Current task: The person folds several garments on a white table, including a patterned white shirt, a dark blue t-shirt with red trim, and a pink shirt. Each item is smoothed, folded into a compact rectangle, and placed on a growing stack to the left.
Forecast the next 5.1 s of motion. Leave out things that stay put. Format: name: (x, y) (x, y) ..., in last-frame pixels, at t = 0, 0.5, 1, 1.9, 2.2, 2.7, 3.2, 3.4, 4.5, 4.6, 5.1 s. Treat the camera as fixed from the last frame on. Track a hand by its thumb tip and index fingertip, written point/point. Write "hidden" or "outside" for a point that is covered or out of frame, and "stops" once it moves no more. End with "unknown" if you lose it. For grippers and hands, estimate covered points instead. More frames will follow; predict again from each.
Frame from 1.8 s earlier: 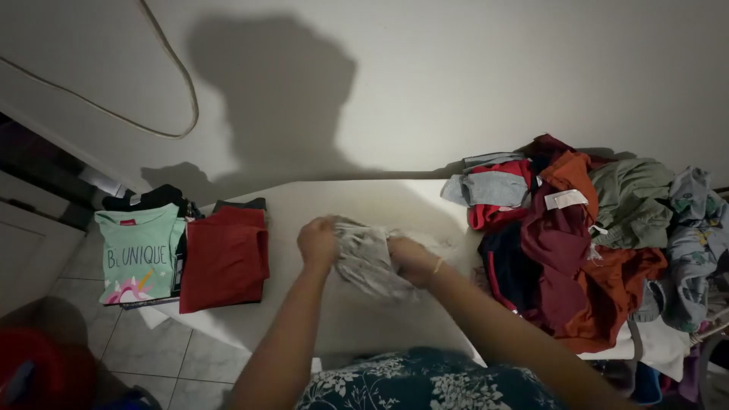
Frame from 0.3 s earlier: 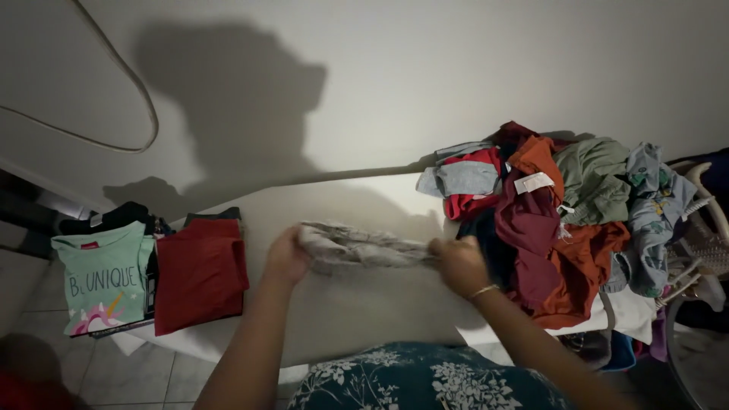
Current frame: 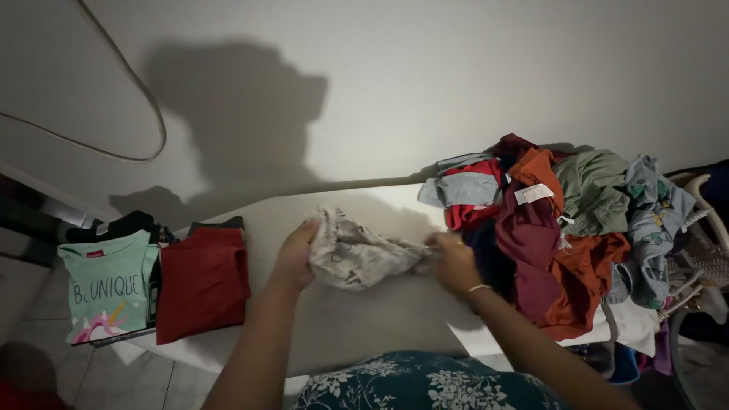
white patterned shorts: (362, 253) (379, 218) (388, 230) (349, 217) (362, 208) (349, 231) (347, 250) (349, 246) (382, 211) (368, 235) (343, 182)
left hand: (315, 222)/(328, 221) (426, 246)/(416, 252) (440, 264)/(429, 279) (262, 191)/(276, 197) (275, 188)/(301, 180) (279, 206)/(275, 200) (299, 266)/(291, 258) (297, 261)/(292, 260) (286, 192)/(278, 172) (294, 184)/(285, 167) (283, 227)/(279, 212)
right hand: (430, 257)/(427, 247) (398, 216)/(376, 199) (368, 220)/(352, 211) (454, 175)/(444, 163) (491, 162)/(480, 149) (422, 178)/(445, 147) (386, 305)/(394, 307) (396, 282)/(395, 280) (505, 159)/(502, 140) (467, 170)/(466, 149) (459, 199)/(458, 182)

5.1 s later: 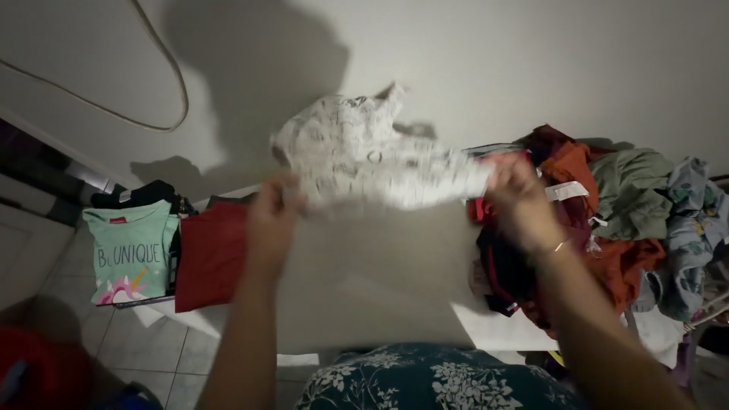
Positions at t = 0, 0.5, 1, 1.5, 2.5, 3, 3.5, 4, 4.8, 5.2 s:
white patterned shorts: (364, 163) (362, 240) (360, 248) (359, 246) (355, 234) (414, 208) (383, 228) (360, 239) (367, 177) (362, 201)
left hand: (300, 206)/(297, 190) (319, 276)/(305, 265) (319, 278)/(305, 278) (316, 280)/(298, 276) (324, 260)/(327, 248) (345, 253)/(343, 245) (291, 203)/(296, 207) (323, 281)/(312, 281) (292, 171)/(302, 165) (310, 245)/(305, 233)
right hand: (486, 189)/(488, 171) (442, 273)/(445, 256) (420, 242)/(431, 224) (433, 240)/(449, 227) (427, 295)/(421, 272) (527, 173)/(520, 165) (437, 138)/(441, 114) (437, 259)/(443, 247) (446, 149)/(436, 155) (452, 226)/(459, 227)

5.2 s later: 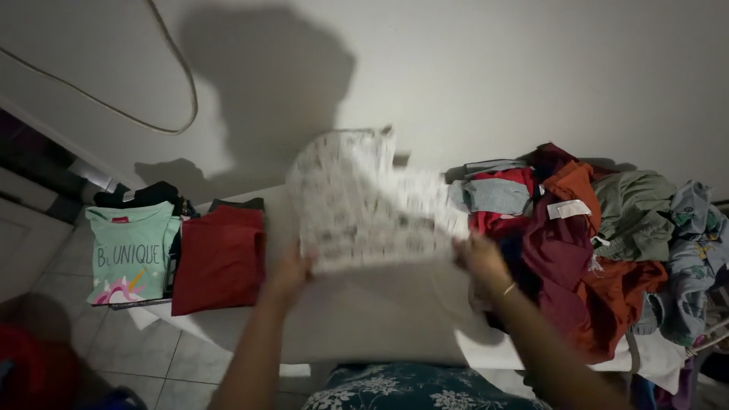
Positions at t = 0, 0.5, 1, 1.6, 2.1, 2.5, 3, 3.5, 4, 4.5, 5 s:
white patterned shorts: (367, 211) (366, 254) (368, 252) (373, 260) (374, 265) (371, 268) (379, 264) (379, 262) (366, 270) (360, 277) (371, 267)
left hand: (313, 253)/(308, 240) (314, 298)/(319, 298) (363, 285)/(363, 263) (363, 301)/(339, 264) (357, 288)/(338, 257) (371, 255)/(366, 229) (395, 243)/(360, 204) (374, 233)/(362, 200) (302, 254)/(290, 245) (291, 254)/(283, 255) (331, 246)/(312, 221)
right hand: (457, 239)/(464, 240) (444, 298)/(451, 307) (382, 288)/(385, 262) (394, 284)/(398, 253) (434, 254)/(438, 246) (371, 208)/(382, 202) (378, 210)/(382, 203) (380, 222)/(371, 209) (367, 197)/(372, 190) (363, 186)/(365, 193) (353, 182)/(356, 178)

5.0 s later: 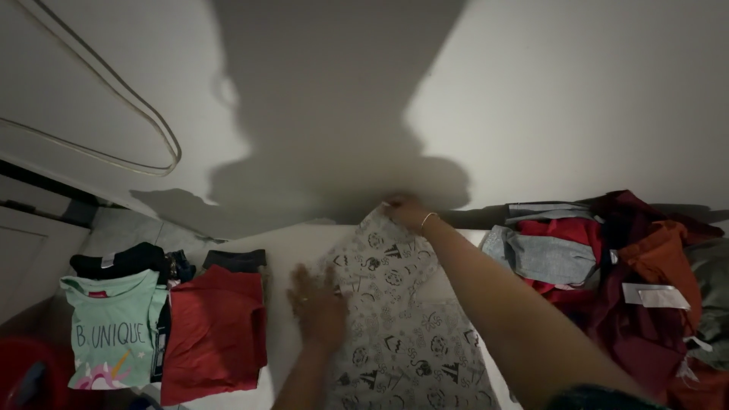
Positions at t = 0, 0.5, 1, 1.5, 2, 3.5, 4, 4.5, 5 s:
white patterned shorts: (393, 319) (393, 325) (405, 358) (415, 366) (432, 372) (409, 315) (417, 313) (413, 318) (401, 321)
left hand: (347, 295)/(327, 263) (321, 297)/(311, 277) (401, 253)/(393, 249) (326, 336)/(325, 322) outside/(359, 408) (378, 346)/(354, 302) (365, 339)/(346, 305) (355, 340)/(329, 305) (334, 339)/(312, 319)
right hand: (380, 208)/(385, 200) (394, 209)/(392, 204) (412, 249)/(410, 240) (474, 270)/(474, 267) outside/(503, 402) (421, 320)/(426, 282) (386, 350)/(379, 313) (387, 342)/(378, 306) (441, 307)/(443, 274)

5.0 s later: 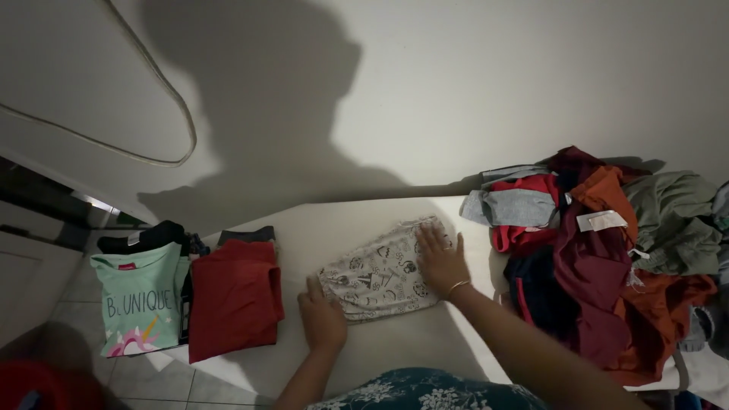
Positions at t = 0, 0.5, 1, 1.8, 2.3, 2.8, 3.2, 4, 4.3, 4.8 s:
white patterned shorts: (387, 273) (390, 266) (417, 255) (422, 259) (428, 260) (417, 262) (395, 268) (261, 299) (285, 282) (288, 283)
left hand: (331, 296)/(309, 284) (340, 289)/(329, 289) (409, 273)/(400, 258) (419, 301)/(398, 238) (416, 294)/(383, 244) (412, 275)/(407, 276) (379, 263)/(392, 255) (217, 297)/(206, 280) (282, 279)/(282, 259) (303, 277)/(295, 251)
right hand: (420, 258)/(417, 231) (391, 270)/(383, 259) (427, 240)/(419, 243) (421, 261)/(418, 232) (448, 250)/(458, 226) (428, 266)/(443, 259) (423, 259)/(402, 264) (291, 298)/(296, 275) (308, 277)/(310, 260) (320, 300)/(324, 265)

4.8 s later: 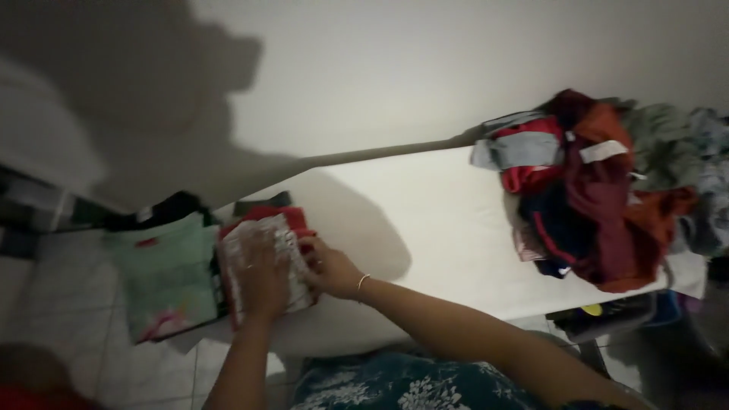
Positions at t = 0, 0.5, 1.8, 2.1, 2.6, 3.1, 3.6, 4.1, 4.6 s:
white patterned shorts: (268, 264) (222, 281) stops
navy t-shirt with red trim: (549, 228) (549, 228) (531, 209) (432, 228) (406, 225) (404, 236) (354, 243) (354, 242) (358, 235)
maroon garment with white label: (601, 205) (601, 205) (650, 153) (651, 131) (685, 169) (680, 190) stops
pink and white garment: (522, 233) (522, 233) (522, 233) (522, 233) (522, 233) (495, 186) (440, 226) (461, 208) (611, 132)
left hand: (284, 257)/(271, 232) (307, 227)/(280, 205) (450, 199)/(457, 201) (335, 195)/(336, 201) (342, 271)/(320, 272) (306, 229)/(270, 217) (421, 239)/(404, 236) (395, 212)/(393, 219) (375, 206)/(384, 210)
right hand: (305, 277)/(303, 242) (478, 214)/(481, 194) (664, 170)/(651, 148) (685, 135)/(696, 119) (551, 178)/(563, 149) (482, 198)/(508, 169) (438, 237)/(447, 216) (476, 221)/(479, 196) (623, 174)/(678, 151)

